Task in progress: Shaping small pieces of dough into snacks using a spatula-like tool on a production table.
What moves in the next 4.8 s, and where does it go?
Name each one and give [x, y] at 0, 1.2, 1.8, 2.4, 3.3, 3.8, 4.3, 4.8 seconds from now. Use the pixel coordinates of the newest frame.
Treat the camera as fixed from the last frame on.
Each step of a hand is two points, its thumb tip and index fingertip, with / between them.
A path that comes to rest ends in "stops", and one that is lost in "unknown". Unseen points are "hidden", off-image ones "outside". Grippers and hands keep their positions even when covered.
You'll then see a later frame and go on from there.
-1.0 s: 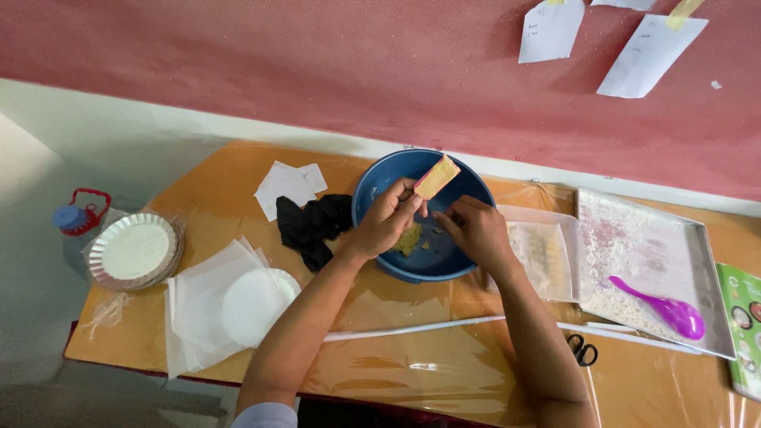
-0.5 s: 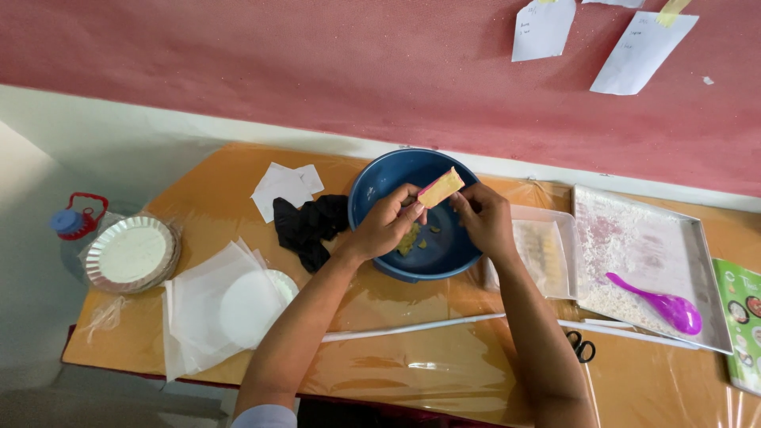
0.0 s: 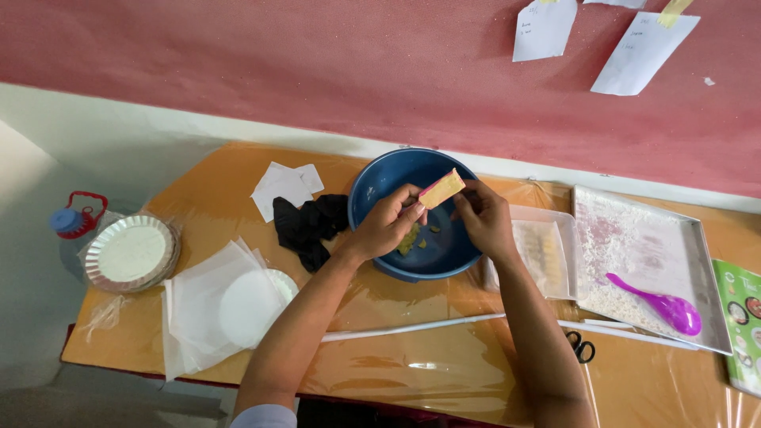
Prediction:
pink spatula-like shaping tool: [438, 191] [445, 203] [445, 202] [436, 187] [441, 201] [446, 207] [448, 209] [430, 181]
small piece of yellow dough: [442, 189] [450, 204] [450, 203] [440, 185] [445, 200] [449, 207] [452, 210] [435, 176]
left hand: [421, 205]/[430, 205] [428, 216]/[432, 218] [428, 214]/[433, 218] [419, 202]/[428, 202] [415, 214]/[435, 209] [417, 216]/[437, 213] [419, 222]/[438, 222] [406, 201]/[424, 192]
right hand: [458, 197]/[453, 186] [474, 183]/[470, 180] [472, 190]/[467, 182] [472, 184]/[457, 196] [458, 197]/[454, 205] [465, 200]/[455, 214] [468, 194]/[452, 216] [457, 199]/[448, 192]

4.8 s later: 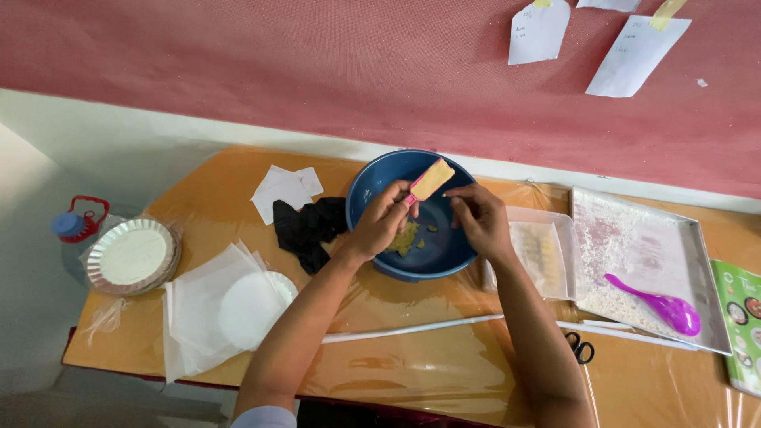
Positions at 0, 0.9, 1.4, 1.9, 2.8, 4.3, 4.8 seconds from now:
pink spatula-like shaping tool: [428, 183] [441, 208] [441, 207] [441, 207] [441, 209] [444, 221] [443, 220]
small piece of yellow dough: [433, 178] [452, 201] [454, 199] [455, 199] [455, 202] [467, 217] [467, 212]
left hand: [404, 203]/[423, 194] [417, 230]/[432, 202] [416, 228]/[430, 205] [417, 226]/[432, 207] [415, 226]/[432, 211] [414, 239]/[435, 229] [409, 235]/[427, 228]
right hand: [456, 200]/[446, 194] [429, 210]/[471, 162] [435, 207]/[473, 162] [433, 209]/[477, 160] [431, 216]/[476, 159] [437, 230]/[479, 159] [456, 224]/[498, 156]

